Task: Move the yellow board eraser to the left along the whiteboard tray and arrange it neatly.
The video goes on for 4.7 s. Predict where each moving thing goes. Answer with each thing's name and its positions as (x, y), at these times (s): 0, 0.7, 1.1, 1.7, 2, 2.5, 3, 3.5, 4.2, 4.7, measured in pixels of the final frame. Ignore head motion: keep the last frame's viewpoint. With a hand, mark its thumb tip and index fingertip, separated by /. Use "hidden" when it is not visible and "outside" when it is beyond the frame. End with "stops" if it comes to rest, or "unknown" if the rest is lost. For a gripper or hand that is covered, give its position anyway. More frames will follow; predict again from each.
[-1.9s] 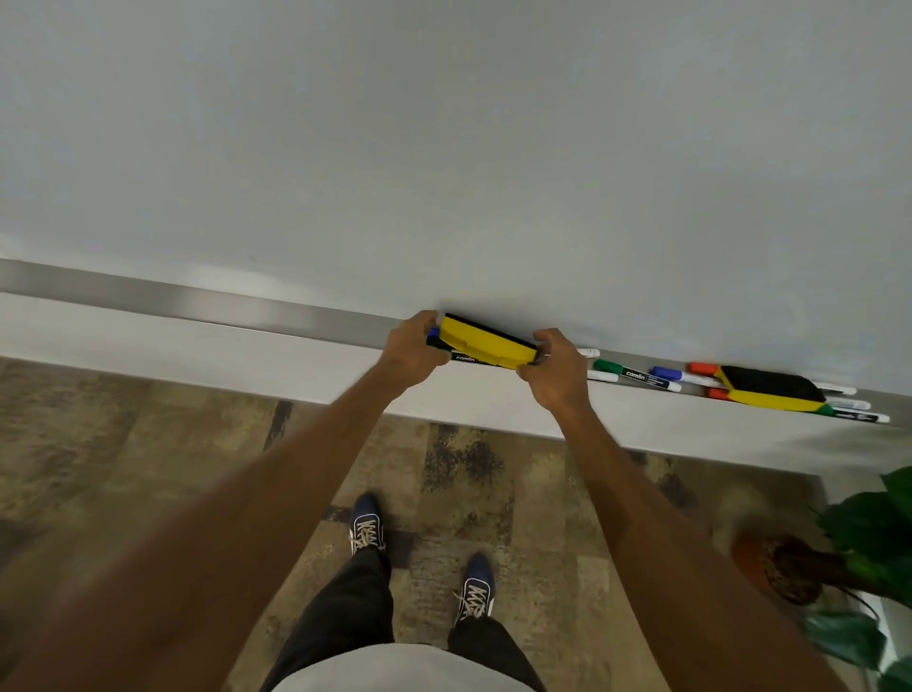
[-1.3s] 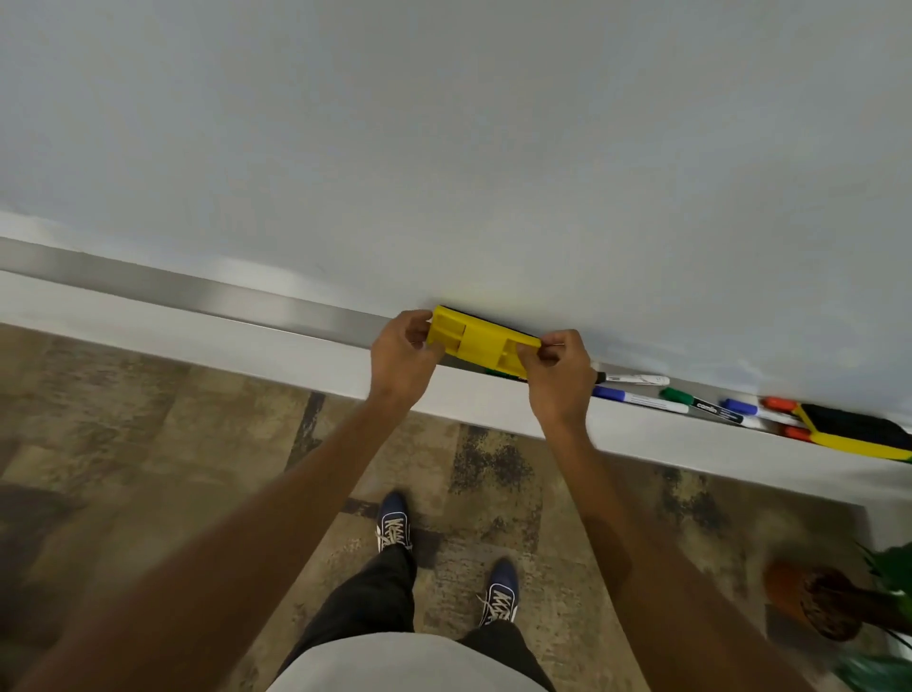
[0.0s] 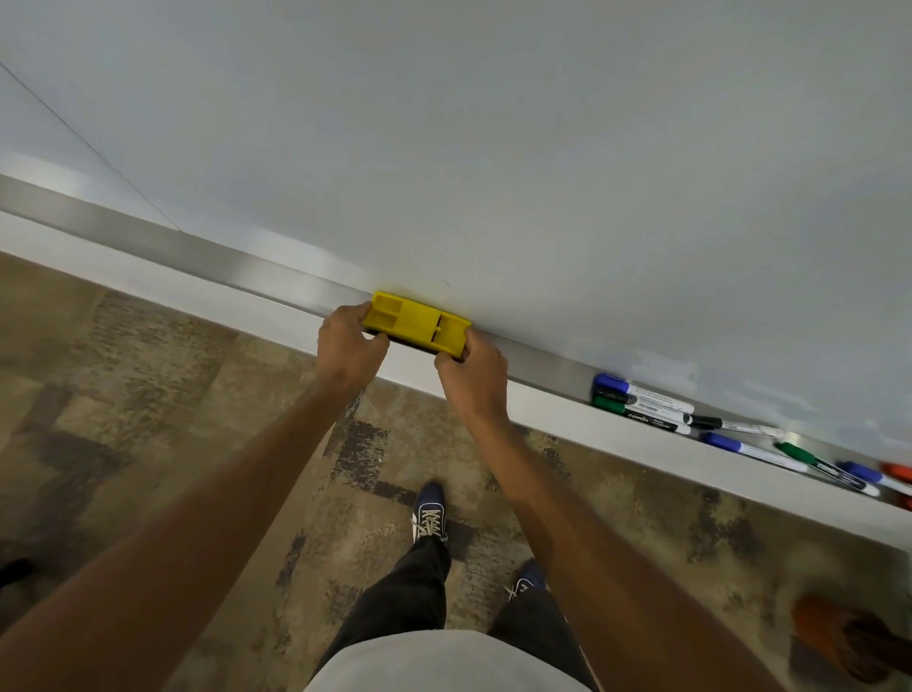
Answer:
yellow board eraser: (418, 324) (396, 315) stops
yellow board eraser: outside outside outside outside outside outside outside (756, 406) (532, 358) (508, 354)
left hand: (379, 335)/(377, 312) (531, 358)/(531, 325) (716, 404)/(718, 375) outside outside outside outside/(911, 441) (784, 423)/(747, 385) (510, 366)/(492, 340) (458, 344)/(447, 339)
right hand: (443, 361)/(450, 358) (611, 372)/(616, 341) (803, 412)/(813, 384) outside outside outside outside (838, 447)/(835, 431) (580, 402)/(588, 360) (561, 397)/(559, 351)

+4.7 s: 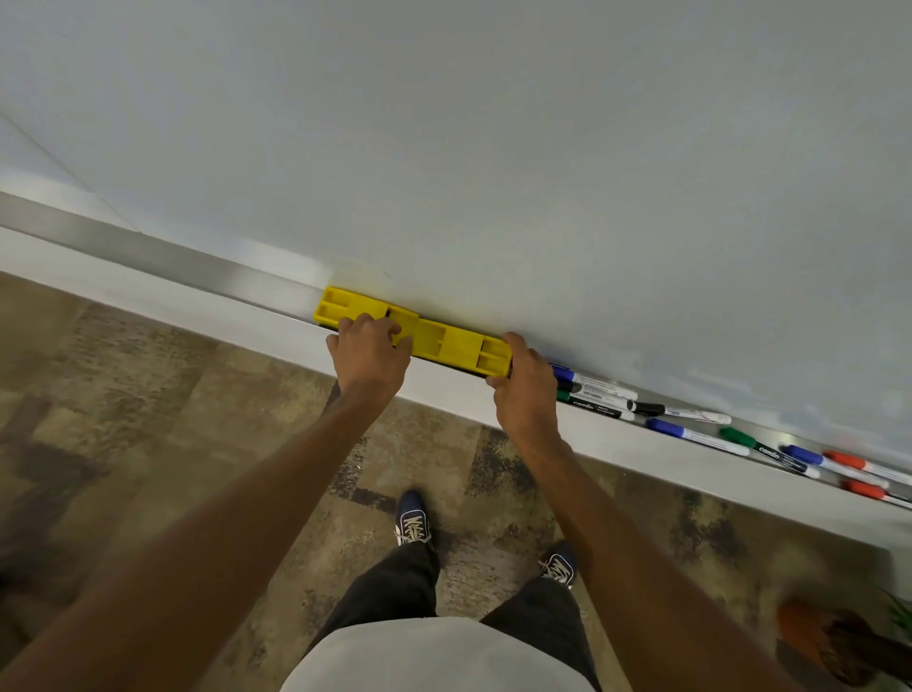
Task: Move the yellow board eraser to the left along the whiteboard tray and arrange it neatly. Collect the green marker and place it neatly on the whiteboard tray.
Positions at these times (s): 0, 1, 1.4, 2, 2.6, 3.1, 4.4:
green-capped marker: (593, 407) (593, 407) (593, 407) (593, 407) (593, 407) (582, 408) (629, 438)
black-capped marker: (593, 395) (593, 395) (593, 395) (593, 395) (593, 395) (585, 394) (634, 423)
left hand: (403, 334)/(395, 331) (414, 328)/(410, 324) (511, 365)/(509, 369) (559, 384)/(552, 355) (535, 386)/(531, 370) (571, 412)/(558, 413) (625, 432)/(618, 425)
right hand: (505, 385)/(502, 340) (496, 377)/(510, 360) (601, 390)/(606, 382) (634, 408)/(644, 407) (615, 422)/(614, 410) (603, 423)/(607, 416) (650, 438)/(649, 429)

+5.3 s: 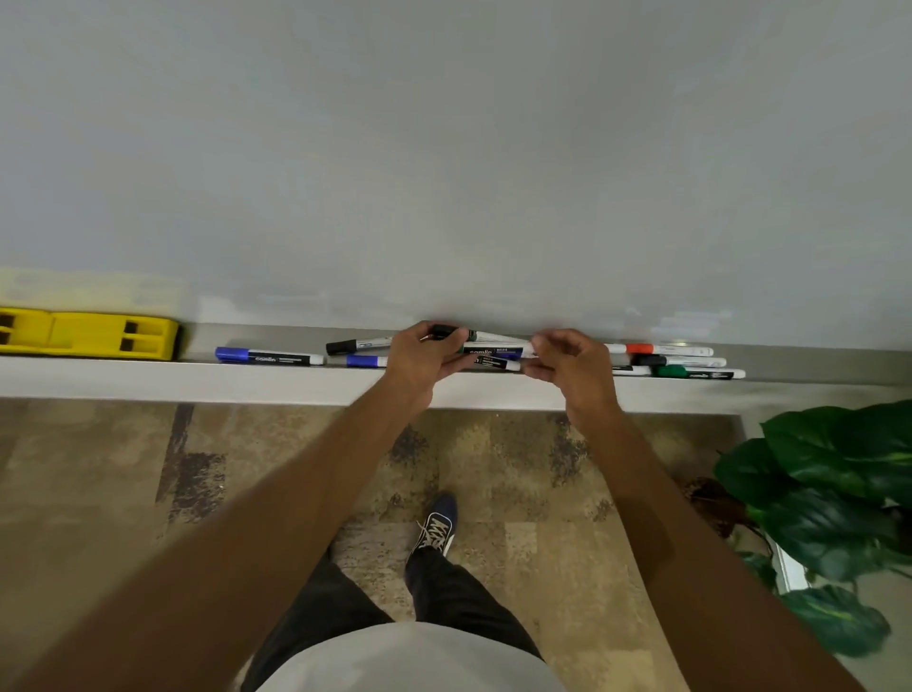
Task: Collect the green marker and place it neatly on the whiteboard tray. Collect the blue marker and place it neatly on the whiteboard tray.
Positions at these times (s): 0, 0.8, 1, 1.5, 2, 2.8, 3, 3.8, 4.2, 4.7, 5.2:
blue-capped marker: (269, 357) (269, 357) (269, 357) (269, 357) (269, 357) (269, 357) (269, 357) (269, 357) (266, 356) (268, 357) (213, 354)
blue-capped marker: (370, 361) (370, 361) (370, 361) (370, 361) (370, 361) (386, 364) (381, 363) (257, 379) (213, 396) (186, 403) (198, 387)
blue-capped marker: (516, 354) (524, 353) (530, 355) (534, 356) (507, 387) (362, 409) (339, 410) (277, 403) (219, 410) (190, 416) (202, 398)
left hand: (466, 337)/(462, 334) (455, 332)/(453, 330) (452, 333)/(449, 332) (486, 360)/(484, 357) (499, 381)/(499, 381) (353, 404)/(352, 398) (328, 406)/(330, 400) (267, 386)/(288, 377) (215, 397)/(226, 389) (185, 401)/(201, 393) (198, 383)/(215, 375)
right hand: (535, 344)/(534, 341) (545, 365)/(538, 357) (547, 357)/(542, 349) (552, 378)/(543, 350) (523, 399)/(526, 383) (411, 368)/(407, 355) (408, 367)/(398, 352) (273, 384)/(277, 376) (278, 349)/(275, 337) (277, 360)/(271, 350) (225, 356)/(216, 363)

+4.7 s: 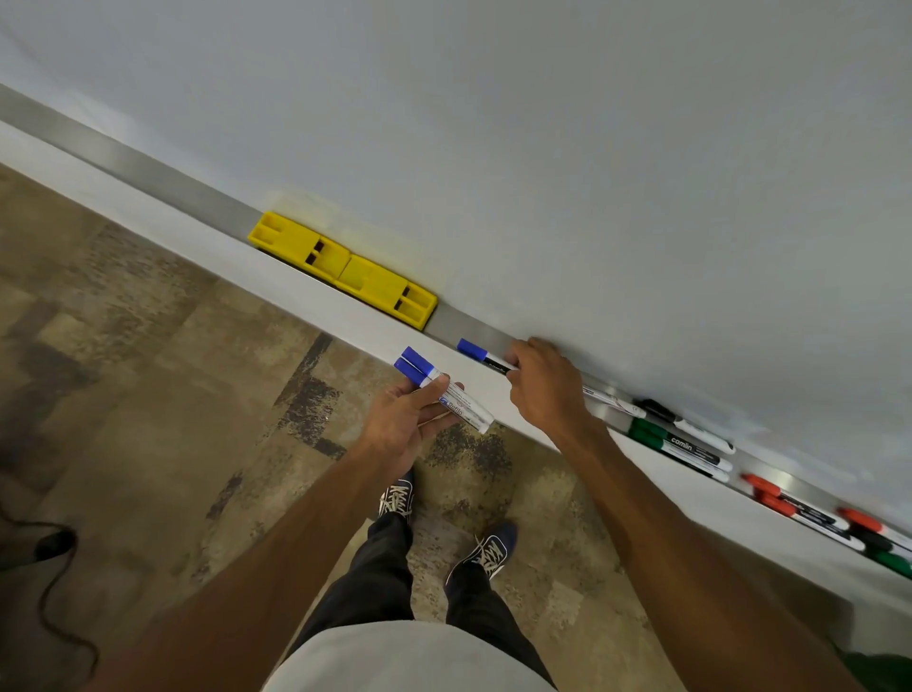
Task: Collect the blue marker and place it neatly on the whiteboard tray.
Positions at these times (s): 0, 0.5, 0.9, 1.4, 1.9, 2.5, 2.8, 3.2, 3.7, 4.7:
blue-capped marker: (496, 362) (472, 348) (471, 358) (475, 359) (478, 353) (483, 336) (477, 333) (480, 331) (471, 326) (471, 326)
blue-capped marker: (449, 385) (464, 378) (467, 372) (471, 372) (473, 364) (478, 349) (474, 346) (478, 342) (468, 338) (468, 338)
blue-capped marker: (440, 395) (457, 386) (459, 383) (462, 380) (465, 373) (471, 354) (468, 354) (472, 353) (463, 348) (463, 348)
black-capped marker: (606, 398) (606, 398) (606, 398) (606, 398) (606, 398) (606, 398) (606, 398) (606, 398) (606, 398) (629, 406)
left hand: (444, 382)/(452, 377) (463, 372)/(469, 368) (470, 371)/(470, 364) (465, 362)/(461, 354) (468, 353)/(462, 348) (440, 340)/(431, 345) (467, 390)/(455, 333) (459, 394)/(464, 325) (447, 399)/(456, 330) (472, 402)/(492, 335)
right hand: (514, 373)/(512, 362) (493, 359)/(482, 361) (489, 366)/(482, 364) (492, 367)/(488, 360) (496, 367)/(498, 353) (502, 353)/(505, 343) (497, 349)/(500, 337) (485, 344)/(504, 335) (477, 366)/(519, 331) (570, 423)/(566, 385)

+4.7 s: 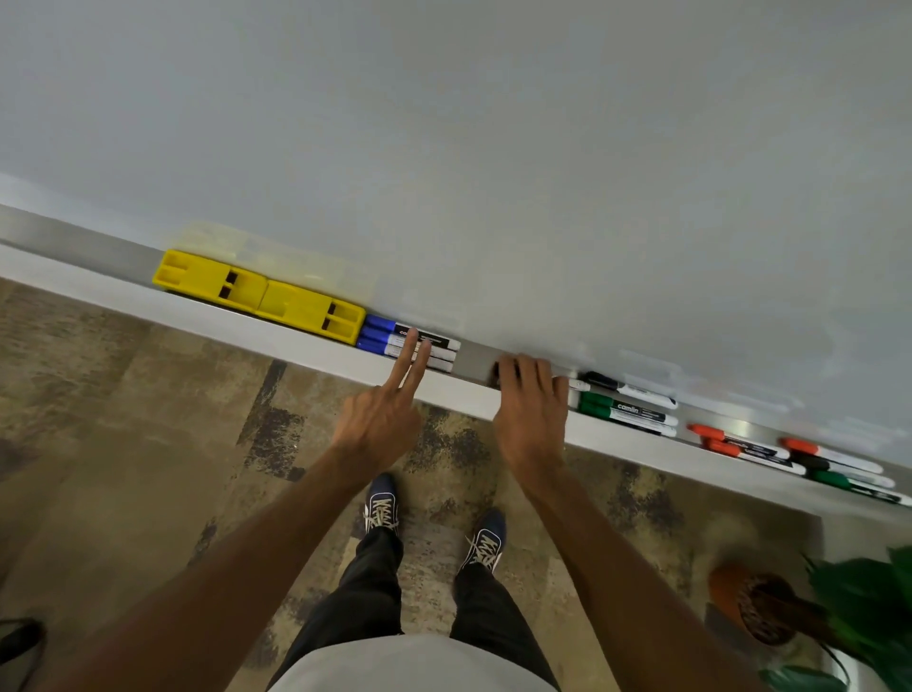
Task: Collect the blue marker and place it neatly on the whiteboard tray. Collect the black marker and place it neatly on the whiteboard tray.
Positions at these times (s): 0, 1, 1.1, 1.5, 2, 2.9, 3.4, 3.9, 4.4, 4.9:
black-capped marker: (628, 390) (613, 394) (619, 396) (621, 397) (635, 410) (808, 467) (826, 475) (831, 466) (778, 444) (683, 409)
black-capped marker: (570, 382) (553, 410) (559, 415) (587, 441) (630, 442) (825, 486) (839, 492) (844, 485) (794, 468) (694, 428)
black-capped marker: (842, 469) (842, 469) (842, 469) (842, 469) (842, 469) (842, 469) (842, 470) (869, 474) (788, 429) (685, 393)
left hand: (418, 408)/(425, 338) (529, 383)/(540, 392) (539, 385)/(548, 395) (576, 425)/(579, 417) (632, 429)/(629, 420) (832, 474)/(823, 469) (855, 484)/(836, 472) (851, 473)/(849, 471) (805, 454)/(795, 438) (703, 402)/(692, 399)
right hand: (518, 410)/(508, 374) (628, 412)/(629, 402) (657, 432)/(649, 405) (672, 432)/(656, 414) (672, 445)/(670, 425) (900, 485)/(911, 478) (883, 482)/(896, 474) outside (847, 468)/(842, 460) (744, 427)/(738, 416)

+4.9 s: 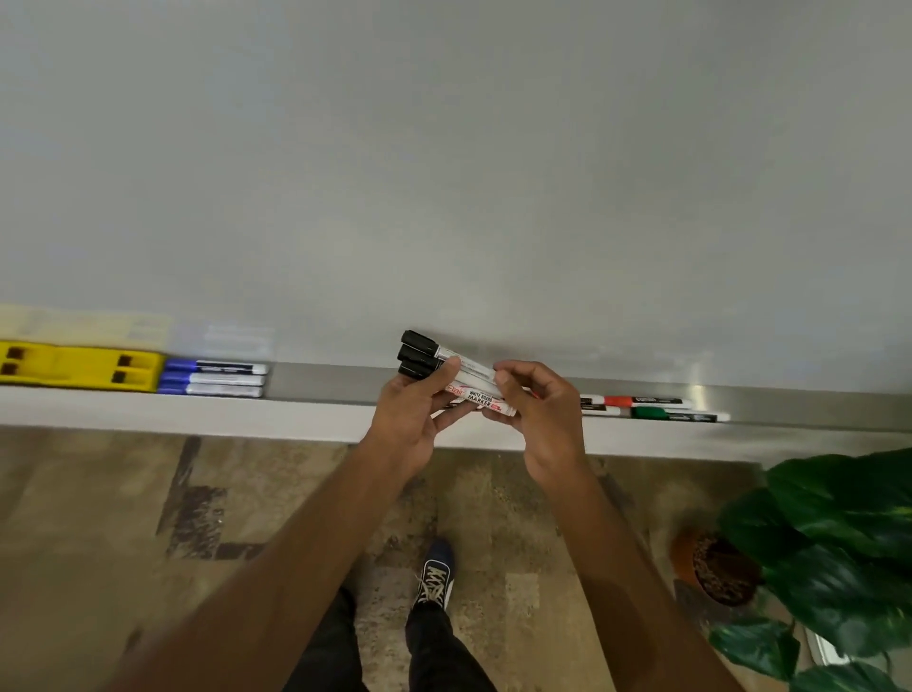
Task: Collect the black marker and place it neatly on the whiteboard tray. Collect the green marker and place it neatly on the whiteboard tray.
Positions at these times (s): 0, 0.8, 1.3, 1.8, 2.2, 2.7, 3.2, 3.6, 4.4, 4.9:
green-capped marker: (436, 392) (436, 392) (436, 392) (436, 392) (436, 392) (436, 392) (440, 391) (440, 394) (390, 405) (409, 406)
green-capped marker: (438, 403) (438, 403) (438, 403) (438, 403) (438, 403) (438, 403) (438, 403) (439, 405) (383, 418) (397, 419)
black-capped marker: (457, 375) (319, 384) (313, 383) stops
black-capped marker: (459, 390) (316, 393) (311, 394) stops
black-capped marker: (456, 360) (320, 369) (315, 370) stops
left hand: (458, 363)/(459, 363) (278, 391)/(277, 393) (316, 443)/(290, 385) (312, 441)/(282, 385) (322, 434)/(316, 384) (336, 435)/(307, 379) (373, 438)/(358, 393) (418, 431)/(421, 426) (383, 406)/(389, 396) (400, 403)/(402, 395)
right hand: (500, 377)/(497, 369) (351, 382)/(353, 370) (343, 376)/(347, 368) (334, 402)/(357, 378) (317, 431)/(346, 381) (439, 405)/(450, 375) (460, 407)/(453, 388) (466, 407)/(458, 394) (401, 426)/(398, 410) (456, 408)/(454, 411)

